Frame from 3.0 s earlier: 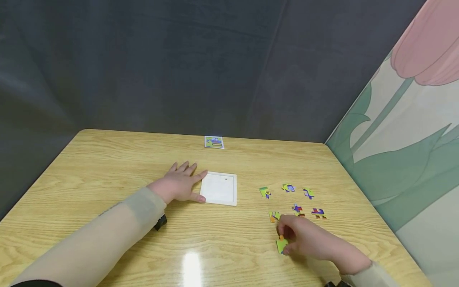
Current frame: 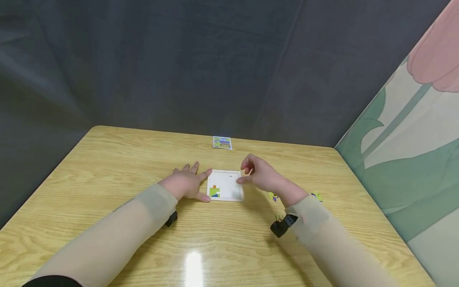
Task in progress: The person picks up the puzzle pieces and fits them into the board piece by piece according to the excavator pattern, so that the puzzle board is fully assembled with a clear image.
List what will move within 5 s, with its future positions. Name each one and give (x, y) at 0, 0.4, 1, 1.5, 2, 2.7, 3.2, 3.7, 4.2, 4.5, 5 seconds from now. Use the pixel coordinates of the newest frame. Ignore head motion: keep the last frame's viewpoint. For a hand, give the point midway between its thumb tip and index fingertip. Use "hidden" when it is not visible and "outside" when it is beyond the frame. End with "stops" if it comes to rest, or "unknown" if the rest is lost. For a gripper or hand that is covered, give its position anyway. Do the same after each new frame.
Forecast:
green puzzle piece with dark track end: hidden (316, 240) (316, 240) (315, 241) (314, 241) (281, 216) (246, 191) (226, 190) stops
right hand: (246, 176) (296, 205) (325, 240) (323, 244) (322, 241) (290, 214) (254, 189) (234, 187) (231, 189) stops

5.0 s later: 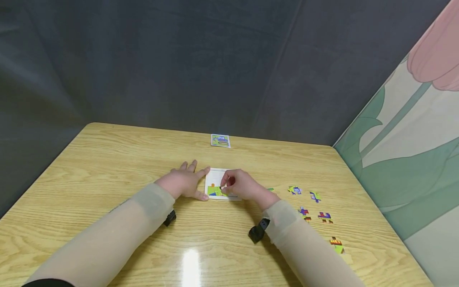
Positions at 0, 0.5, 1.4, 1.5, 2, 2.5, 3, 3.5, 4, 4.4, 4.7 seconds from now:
right hand: (227, 189) (226, 189) (230, 195) (231, 196) (228, 197) (228, 192) (231, 190) (236, 182) (300, 206) (341, 241) (342, 246)

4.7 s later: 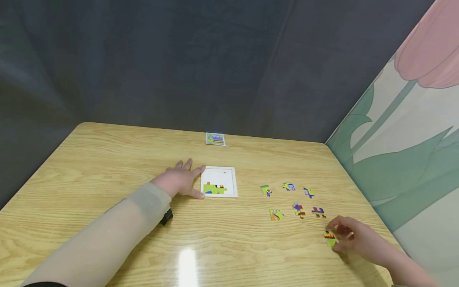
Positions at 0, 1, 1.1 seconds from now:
green corner puzzle piece with orange track: (331, 238) (317, 234) (312, 229)
right hand: (335, 239) (325, 227) (320, 222)

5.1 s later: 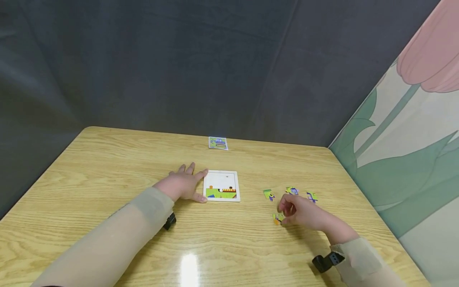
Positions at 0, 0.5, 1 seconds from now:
green puzzle piece with orange excavator bucket: (279, 218) (278, 219) (259, 202)
right hand: (285, 217) (286, 217) (268, 199)

